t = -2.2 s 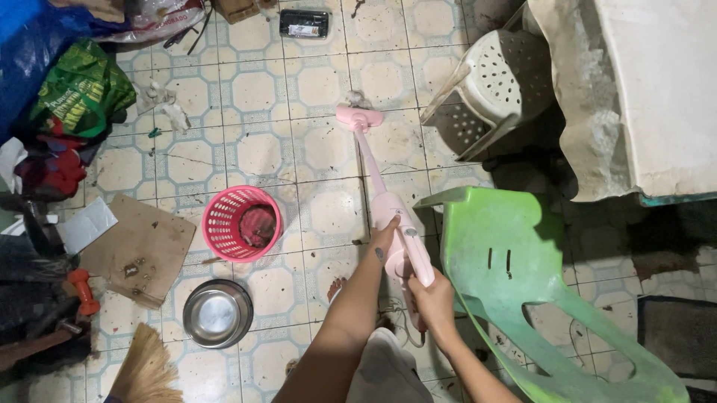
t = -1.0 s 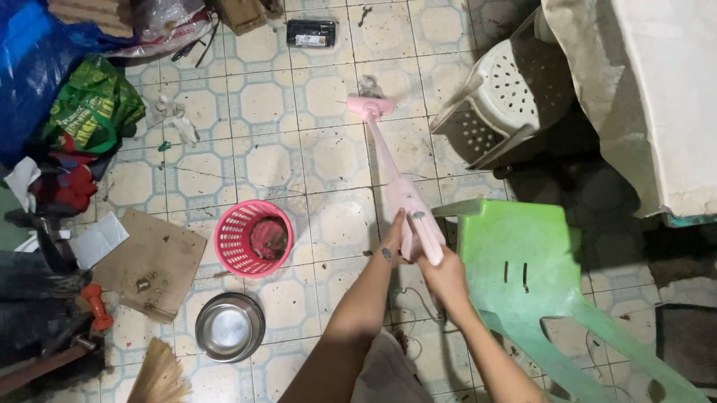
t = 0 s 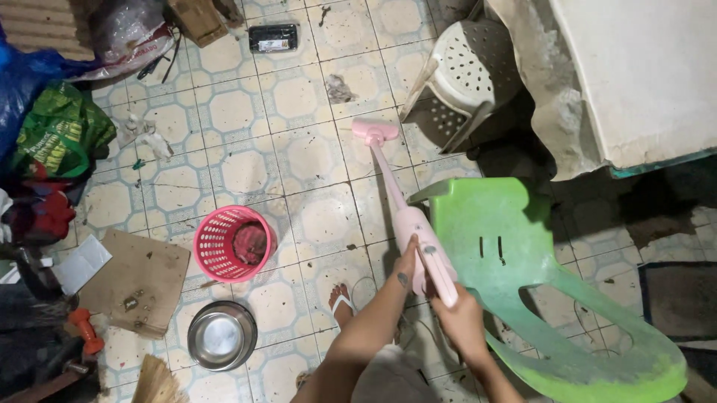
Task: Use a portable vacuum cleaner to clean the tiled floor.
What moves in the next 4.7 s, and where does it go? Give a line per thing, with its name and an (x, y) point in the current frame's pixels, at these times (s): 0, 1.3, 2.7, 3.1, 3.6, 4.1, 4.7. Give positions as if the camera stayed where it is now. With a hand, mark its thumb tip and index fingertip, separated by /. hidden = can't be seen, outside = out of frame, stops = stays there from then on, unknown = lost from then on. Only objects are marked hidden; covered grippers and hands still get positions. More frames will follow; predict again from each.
pink stick vacuum cleaner: (410, 223) (380, 190) (386, 224) (392, 239) (393, 214) (395, 153) (381, 128)
grey clump of lint: (337, 88) (337, 88) (337, 88) (337, 88) (337, 88) (337, 88) (338, 39)
left hand: (415, 235)/(421, 253) (381, 204)/(392, 219) (394, 260)/(411, 263) (397, 277)/(419, 280) (401, 246)/(420, 253) (401, 181)/(422, 191) (388, 161)/(406, 171)
right hand: (435, 298)/(441, 290) (400, 253)/(406, 246) (414, 242)/(401, 257) (413, 250)/(404, 270) (424, 228)/(412, 243) (440, 180)/(426, 187) (401, 169)/(407, 173)

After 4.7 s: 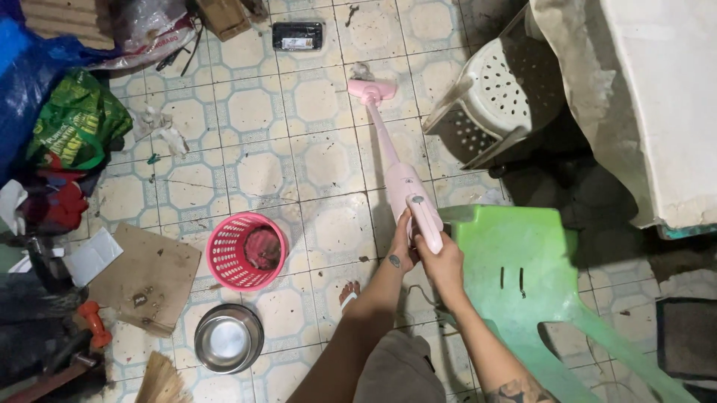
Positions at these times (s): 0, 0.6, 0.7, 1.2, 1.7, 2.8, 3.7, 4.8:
pink stick vacuum cleaner: (401, 179) (409, 216) (408, 210) (418, 159) (421, 131) (404, 98) (396, 109) (396, 14)
grey clump of lint: (362, 73) (368, 90) (368, 90) (380, 50) (383, 35) outside outside outside
left hand: (405, 211)/(425, 219) (418, 239)/(429, 248) (417, 233)/(428, 244) (424, 189)/(429, 203) (422, 168)/(426, 178) (409, 132)/(405, 149) (401, 139)/(416, 150) (401, 58)/(413, 72)
right hand: (419, 236)/(426, 237) (439, 289)/(445, 286) (438, 282)/(445, 278) (445, 218)/(450, 218) (453, 175)/(457, 176) (426, 138)/(434, 140) (424, 157)/(431, 157) (418, 35)/(426, 39)

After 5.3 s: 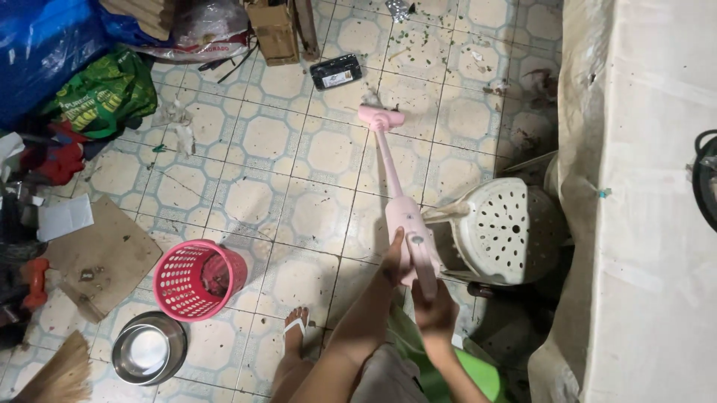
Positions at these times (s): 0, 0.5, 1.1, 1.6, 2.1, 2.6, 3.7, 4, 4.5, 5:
pink stick vacuum cleaner: (402, 213) (413, 210) (406, 164) (397, 117) (386, 84) (389, 103) (418, 160) (424, 173) (418, 144) (412, 106)
black plastic tray with label: (336, 72) (336, 72) (336, 72) (333, 34) (334, 17) (340, 17) (342, 46) stops
grey clump of lint: (371, 97) (371, 97) (371, 97) outside outside outside (398, 22) (398, 22) (398, 22) outside
left hand: (399, 229)/(418, 238) (411, 235)/(412, 238) (406, 189)/(419, 196) (395, 145)/(397, 162) (383, 108)/(385, 131) (401, 130)/(371, 143) (444, 186)/(436, 196) (432, 208)/(450, 215) (420, 168)/(432, 175) (405, 138)/(420, 146)
right hand: (416, 282)/(426, 283) (423, 286)/(435, 293) (415, 216)/(425, 214) (402, 156)/(412, 164) (388, 107)/(395, 124) (403, 141)/(401, 151) (456, 216)/(457, 224) (460, 231)/(458, 237) (434, 195)/(442, 196) (416, 139)/(427, 153)

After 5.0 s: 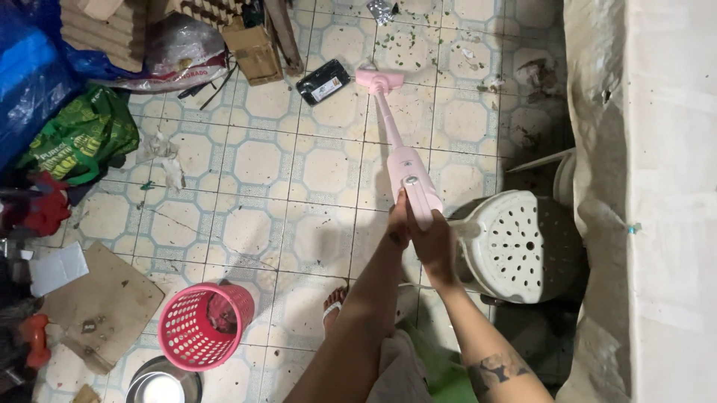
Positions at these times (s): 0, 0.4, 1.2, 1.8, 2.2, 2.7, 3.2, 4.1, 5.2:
pink stick vacuum cleaner: (403, 162) (406, 200) (407, 241) (396, 240) (431, 233) (404, 227) (397, 191) (433, 169) (399, 142)
grey clump of lint: (367, 65) (367, 115) (367, 115) hidden hidden hidden hidden hidden hidden
left hand: (399, 190)/(416, 194) (404, 216)/(422, 223) (408, 257)/(426, 262) (397, 259)/(416, 257) (430, 253)/(449, 257) (403, 245)/(419, 247) (397, 209)/(415, 216) (428, 190)/(437, 201) (394, 163)/(406, 176)
right hand: (411, 211)/(424, 222) (427, 271)/(438, 271) (431, 329)/(444, 326) (423, 332)/(433, 329) (452, 333)/(462, 332) (426, 311)/(437, 313) (410, 266)/(420, 267) (431, 230)/(447, 225) (398, 203)/(408, 206)

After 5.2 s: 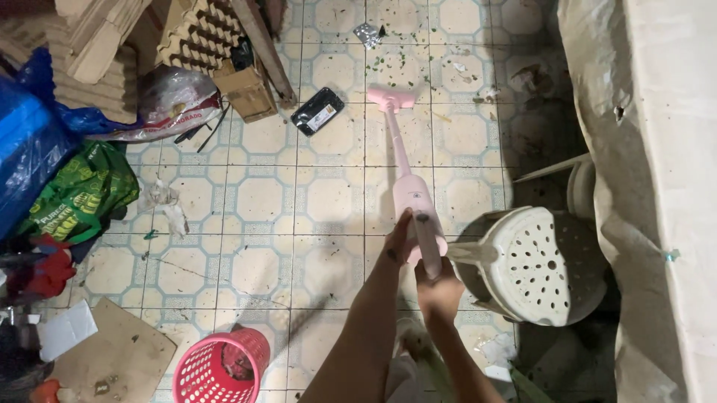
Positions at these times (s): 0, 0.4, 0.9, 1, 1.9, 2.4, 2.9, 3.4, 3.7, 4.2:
pink stick vacuum cleaner: (410, 191) (437, 182) (423, 172) (416, 171) (466, 160) (420, 142) (438, 142) (438, 139) (405, 129) (368, 109)
left hand: (406, 209)/(418, 218) (432, 200)/(444, 207) (417, 191)/(425, 196) (409, 191)/(418, 195) (460, 180)/(465, 190) (422, 168)/(426, 176) (432, 167)/(433, 180) (431, 166)/(433, 176) (402, 156)/(404, 171) (361, 138)/(379, 143)
right hand: (421, 262)/(431, 263) (453, 248)/(462, 249) (450, 233)/(459, 235) (444, 230)/(453, 233) (484, 221)/(495, 223) (443, 202)/(453, 206) (455, 203)/(464, 203) (452, 205)/(461, 206) (421, 194)/(429, 189) (381, 163)/(390, 166)

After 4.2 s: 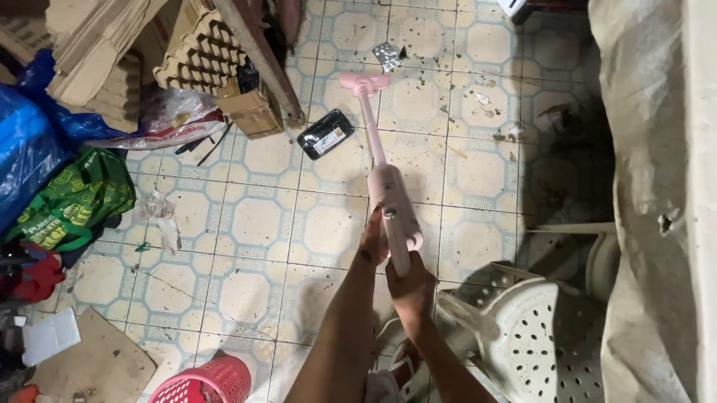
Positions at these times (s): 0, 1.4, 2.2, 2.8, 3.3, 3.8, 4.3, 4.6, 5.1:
pink stick vacuum cleaner: (385, 181) (486, 179) (493, 157) (471, 176) (478, 168) (511, 159) (479, 133) (460, 113) (450, 89)
silver blister pack: (387, 56) (387, 56) (449, 49) (423, 56) (384, 40) stops
left hand: (376, 204)/(396, 205) (474, 201)/(471, 214) (479, 178)/(485, 184) (458, 200)/(467, 203) (469, 191)/(485, 194) (499, 182)/(500, 187) (468, 160)/(468, 172) (446, 139)/(446, 149) (435, 120)/(441, 130)
right hand: (391, 259)/(402, 262) (491, 256)/(503, 257) (518, 226)/(525, 230) (503, 253)/(512, 255) (515, 243)/(525, 242) (540, 233)/(549, 234) (497, 202)/(506, 201) (462, 176)/(473, 177) (448, 152)/(459, 149)

